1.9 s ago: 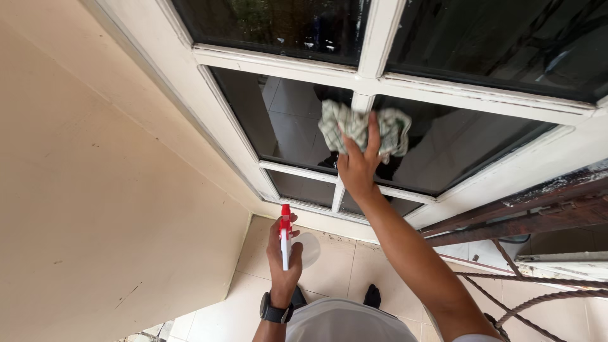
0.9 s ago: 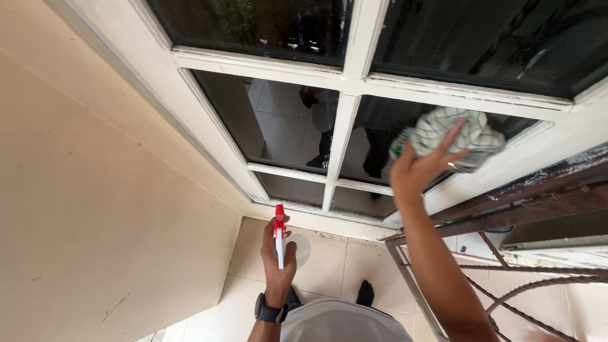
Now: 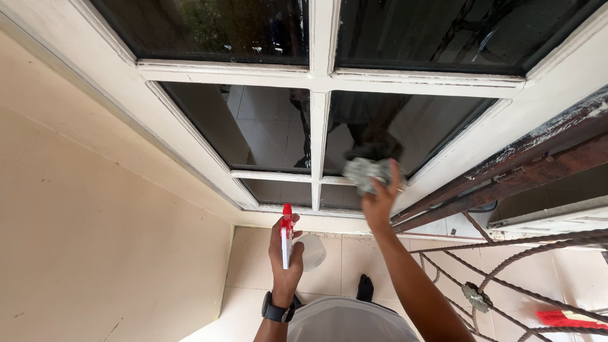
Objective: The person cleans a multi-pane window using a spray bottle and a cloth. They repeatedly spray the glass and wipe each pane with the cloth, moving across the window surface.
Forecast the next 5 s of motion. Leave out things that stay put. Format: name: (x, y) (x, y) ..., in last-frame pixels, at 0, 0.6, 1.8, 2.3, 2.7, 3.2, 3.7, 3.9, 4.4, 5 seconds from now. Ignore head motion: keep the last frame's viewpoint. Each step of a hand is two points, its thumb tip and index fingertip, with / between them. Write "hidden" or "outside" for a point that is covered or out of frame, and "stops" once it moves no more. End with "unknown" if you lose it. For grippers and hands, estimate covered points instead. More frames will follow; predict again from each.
translucent spray bottle with red and white trigger: (292, 242) (291, 246) (310, 242) (322, 241) (319, 239) (325, 235) (325, 231) (322, 229) (307, 228) (300, 226)
green and white checked cloth: (372, 174) (384, 188) (414, 171) (419, 165) (393, 159) (385, 159) (397, 154) (425, 142) (419, 129) (393, 121)
left hand: (295, 246)/(290, 214) (294, 249)/(289, 216) (313, 243)/(311, 211) (324, 241)/(321, 208) (322, 239)/(319, 207) (329, 236)/(325, 202) (329, 231)/(324, 198) (325, 230)/(322, 197) (312, 230)/(306, 197) (305, 227)/(297, 194)
right hand: (368, 187)/(365, 179) (370, 201)/(382, 187) (403, 174)/(436, 167) (415, 167)/(434, 158) (393, 160)/(412, 144) (384, 159)/(415, 146) (395, 152)/(430, 133) (417, 142)/(445, 125) (414, 134)/(451, 115) (375, 133)/(399, 120)

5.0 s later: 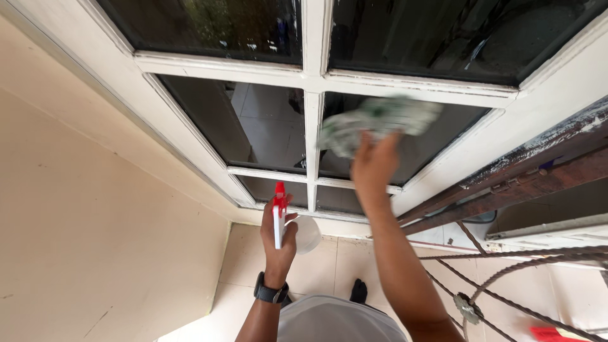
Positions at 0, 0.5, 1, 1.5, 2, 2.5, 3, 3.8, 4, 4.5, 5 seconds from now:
translucent spray bottle with red and white trigger: (284, 224) (285, 228) (272, 231) (268, 232) (257, 231) (246, 235) (246, 240) (230, 254) (227, 261) (241, 258) (207, 252)
green and white checked cloth: (379, 123) (417, 129) (359, 132) (345, 163) (406, 154) (356, 180) (366, 155) (360, 181) (358, 179) (357, 181) (310, 172)
left hand: (290, 225)/(282, 192) (289, 230)/(283, 199) (277, 234)/(269, 201) (274, 234)/(266, 203) (261, 231)/(251, 202) (251, 235)/(239, 207) (252, 241)/(241, 212) (235, 261)/(225, 230) (231, 266)/(223, 243) (244, 257)/(241, 239) (212, 254)/(198, 228)
right hand: (360, 134)/(385, 122) (410, 129)/(447, 123) (354, 145)/(373, 129) (351, 183)/(341, 164) (386, 169)/(408, 148) (346, 194)/(341, 183) (343, 168)/(349, 162) (344, 194)/(347, 185) (344, 194)/(345, 184) (343, 194)/(343, 181) (308, 187)/(303, 177)

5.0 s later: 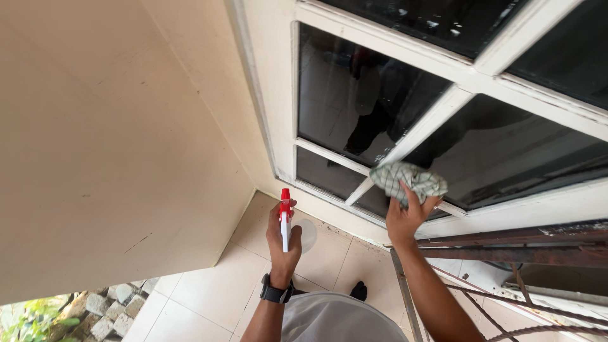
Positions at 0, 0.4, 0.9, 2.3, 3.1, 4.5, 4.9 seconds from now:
translucent spray bottle with red and white trigger: (290, 227) (265, 217) (252, 205) (267, 204) (248, 194) (246, 172) (283, 188)
green and white checked cloth: (409, 181) (361, 137) (339, 125) (349, 141) (381, 93) (403, 152) (424, 143)
left hand: (293, 231)/(288, 200) (270, 221)/(263, 191) (256, 210)/(252, 179) (271, 210)/(272, 177) (252, 201)/(253, 168) (250, 179)/(248, 144) (288, 194)/(284, 160)
right hand: (399, 196)/(402, 184) (344, 148)/(345, 135) (323, 140)/(324, 120) (341, 161)/(344, 134) (358, 105)/(363, 101) (398, 158)/(405, 147) (395, 147)/(408, 139)

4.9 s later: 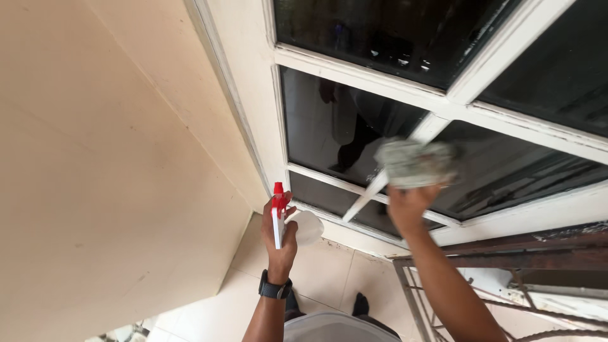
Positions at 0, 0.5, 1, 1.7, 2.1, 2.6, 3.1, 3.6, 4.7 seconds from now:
translucent spray bottle with red and white trigger: (284, 220) (299, 242) (284, 238) (264, 254) (260, 259) (274, 247) (310, 235) (354, 230) (397, 232)
green and white checked cloth: (416, 162) (352, 121) (321, 157) (313, 156) (290, 180) (323, 183) (446, 206) (463, 203) (494, 207)
left hand: (289, 225)/(282, 192) (305, 246)/(289, 215) (289, 241)/(273, 212) (274, 253)/(254, 232) (270, 256)/(252, 236) (284, 246)/(272, 223) (317, 237)/(312, 210) (357, 238)/(364, 207) (395, 240)/(405, 206)
right hand: (389, 169)/(400, 160) (339, 139)/(335, 124) (313, 169)/(304, 157) (295, 173)/(300, 158) (298, 192)/(289, 187) (328, 201)/(314, 190) (434, 197)/(451, 189) (435, 200)/(478, 197) (468, 196)/(506, 195)

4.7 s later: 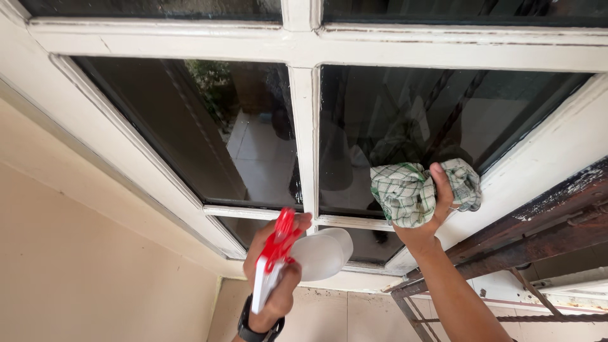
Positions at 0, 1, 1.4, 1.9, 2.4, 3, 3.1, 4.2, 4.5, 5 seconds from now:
translucent spray bottle with red and white trigger: (285, 257) (302, 270) (301, 269) (293, 270) (287, 266) (273, 269) (266, 273) (56, 288) (11, 286) (6, 283)
green and white checked cloth: (422, 192) (438, 204) (412, 206) (400, 205) (394, 199) (460, 156) (415, 154) (234, 149) (232, 125) (232, 149)
left hand: (289, 270)/(287, 217) (304, 284)/(310, 237) (302, 282)/(310, 235) (296, 283)/(302, 235) (291, 281)/(297, 232) (276, 282)/(287, 231) (270, 287)/(278, 233) (70, 300)/(63, 232) (18, 303)/(18, 237) (14, 299)/(23, 231)
right hand: (390, 186)/(428, 171) (404, 197)/(415, 188) (392, 201)/(403, 190) (383, 205)/(389, 192) (369, 200)/(385, 184) (406, 158)/(414, 152) (371, 164)/(385, 149) (225, 173)/(237, 178) (205, 150)/(205, 132) (208, 161)/(210, 156)

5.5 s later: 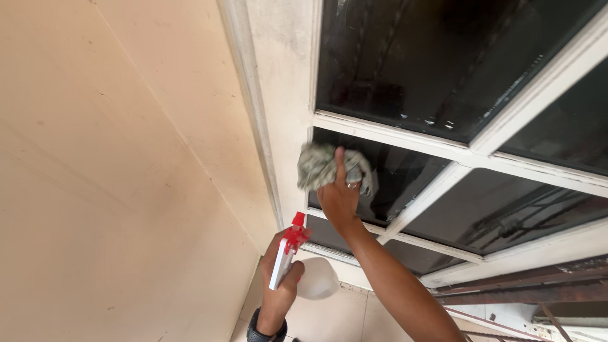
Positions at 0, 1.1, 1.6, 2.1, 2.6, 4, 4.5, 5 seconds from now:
translucent spray bottle with red and white trigger: (292, 260) (296, 292) (317, 293) (364, 302) (377, 319) (360, 284) (356, 288) (346, 292)
green and white checked cloth: (334, 169) (364, 229) (409, 277) (563, 234) (538, 240) (528, 237) (545, 240) (573, 235)
left hand: (294, 270)/(299, 229) (299, 297)/(301, 259) (320, 299)/(323, 262) (369, 308)/(370, 270) (383, 323)/(378, 285) (366, 290)/(364, 252) (362, 293)/(360, 257) (353, 297)/(351, 263)
right hand: (319, 184)/(322, 179) (361, 242)/(364, 242) (406, 276)/(406, 262) (516, 228)/(561, 225) (489, 231)/(516, 222) (482, 224)/(530, 224) (494, 221)/(547, 226) (528, 213)/(580, 220)

